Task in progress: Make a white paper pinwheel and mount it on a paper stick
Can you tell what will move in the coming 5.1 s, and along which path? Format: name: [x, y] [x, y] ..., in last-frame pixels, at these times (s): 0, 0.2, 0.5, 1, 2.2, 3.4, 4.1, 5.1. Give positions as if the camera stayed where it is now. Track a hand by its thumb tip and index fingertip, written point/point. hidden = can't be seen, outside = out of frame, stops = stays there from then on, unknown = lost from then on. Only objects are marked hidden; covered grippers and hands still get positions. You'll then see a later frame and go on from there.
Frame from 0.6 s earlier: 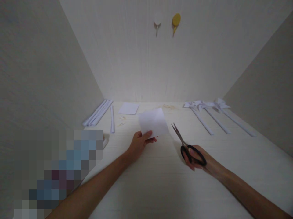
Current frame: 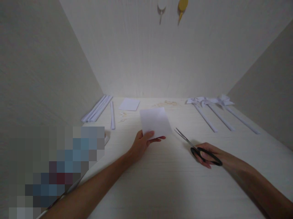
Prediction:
white paper square: [155, 123] [156, 123] [158, 125] [159, 126] stops
black-handled scissors: [192, 147] [192, 149] [192, 151] [192, 151] [191, 152] stops
left hand: [156, 132]/[160, 131] [157, 132]/[161, 131] [159, 134]/[163, 133] [159, 135]/[164, 134] stops
right hand: [200, 155]/[203, 164] [199, 157]/[204, 165] [199, 160]/[203, 167] [198, 161]/[204, 168] [197, 162]/[204, 168] [193, 165]/[201, 169] stops

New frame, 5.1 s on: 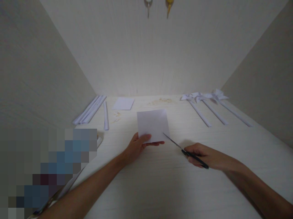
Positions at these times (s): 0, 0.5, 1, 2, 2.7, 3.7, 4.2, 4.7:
white paper square: [153, 126] [153, 126] [153, 126] [158, 129] stops
left hand: [152, 135]/[158, 132] [152, 135]/[158, 133] [152, 132]/[156, 137] [156, 135]/[159, 144] [156, 136]/[159, 145] [156, 136]/[159, 144] [156, 136]/[159, 144] [153, 136]/[155, 133]

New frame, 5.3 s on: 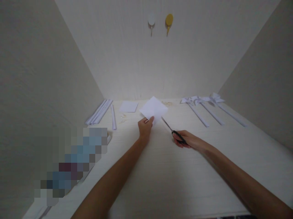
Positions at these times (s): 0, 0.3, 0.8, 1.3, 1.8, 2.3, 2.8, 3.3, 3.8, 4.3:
white paper square: [154, 109] [148, 109] [153, 107] [154, 106] [155, 106] [152, 105] [153, 106] stops
left hand: [153, 117]/[151, 123] [151, 116]/[153, 119] [155, 114]/[156, 115] [158, 113]/[160, 114] [158, 113]/[160, 114] [156, 112]/[158, 113] [157, 112]/[159, 113] [159, 112]/[160, 114] stops
right hand: [172, 134]/[179, 144] [171, 136]/[179, 142] [173, 136]/[178, 144] [173, 137]/[176, 145] [173, 137]/[175, 145] [170, 135]/[171, 143] [171, 135]/[172, 143] [171, 135]/[171, 143] [171, 135]/[173, 144] [171, 136]/[176, 144]

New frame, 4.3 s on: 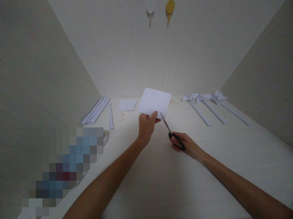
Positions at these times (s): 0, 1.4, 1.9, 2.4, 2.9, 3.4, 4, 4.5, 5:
white paper square: [155, 103] [161, 108] [160, 109] [161, 109] [162, 109] [161, 108] [158, 117] [148, 96] [151, 100]
left hand: [158, 111]/[160, 115] [165, 115]/[166, 120] [165, 115]/[166, 119] [165, 116]/[164, 123] [165, 117]/[165, 123] [160, 114]/[158, 112] [152, 120]/[151, 122] [153, 106]/[149, 107] [158, 110]/[156, 112]

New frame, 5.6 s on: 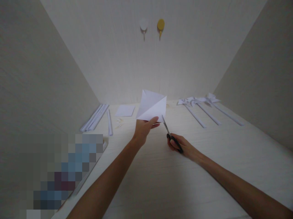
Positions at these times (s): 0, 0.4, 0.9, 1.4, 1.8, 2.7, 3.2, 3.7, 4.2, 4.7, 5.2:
white paper square: [152, 106] [153, 106] [154, 107] [155, 108] [156, 108] [155, 109] [154, 109] [160, 114] [159, 113] [160, 112] [149, 123]
black-handled scissors: [168, 134] [169, 134] [169, 134] [169, 134] [169, 136] [168, 137] [168, 137] [170, 136] [169, 136] [170, 136] [167, 143]
left hand: [159, 118]/[157, 118] [159, 118]/[156, 118] [161, 119]/[158, 117] [161, 120]/[158, 113] [161, 120]/[157, 113] [160, 120]/[157, 114] [159, 121]/[157, 115] [164, 125]/[162, 123] [163, 125]/[161, 123] [159, 124]/[158, 120] [147, 129]/[148, 122]
right hand: [170, 140]/[171, 146] [170, 141]/[172, 147] [171, 141]/[168, 147] [170, 142]/[169, 147] [170, 142]/[173, 148] [167, 144]/[174, 149] [166, 144]/[174, 149] [167, 142]/[173, 150] [166, 142]/[174, 149] [167, 141]/[174, 149] [167, 152]/[175, 154]

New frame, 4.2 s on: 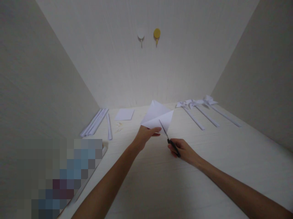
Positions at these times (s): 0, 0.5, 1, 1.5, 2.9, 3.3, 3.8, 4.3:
white paper square: [157, 117] [158, 116] [148, 127] [145, 111] [152, 112] stops
black-handled scissors: [168, 139] [169, 139] [167, 146] [168, 135] [166, 137] stops
left hand: [162, 128]/[160, 127] [158, 127]/[157, 123] [146, 132]/[147, 126] [150, 119]/[148, 117] [157, 121]/[155, 119] stops
right hand: [166, 145]/[174, 152] [166, 144]/[174, 152] [167, 155]/[174, 157] [167, 143]/[169, 148] [168, 145]/[166, 149] [167, 145]/[168, 149] [166, 145]/[173, 151] [166, 146]/[173, 152]

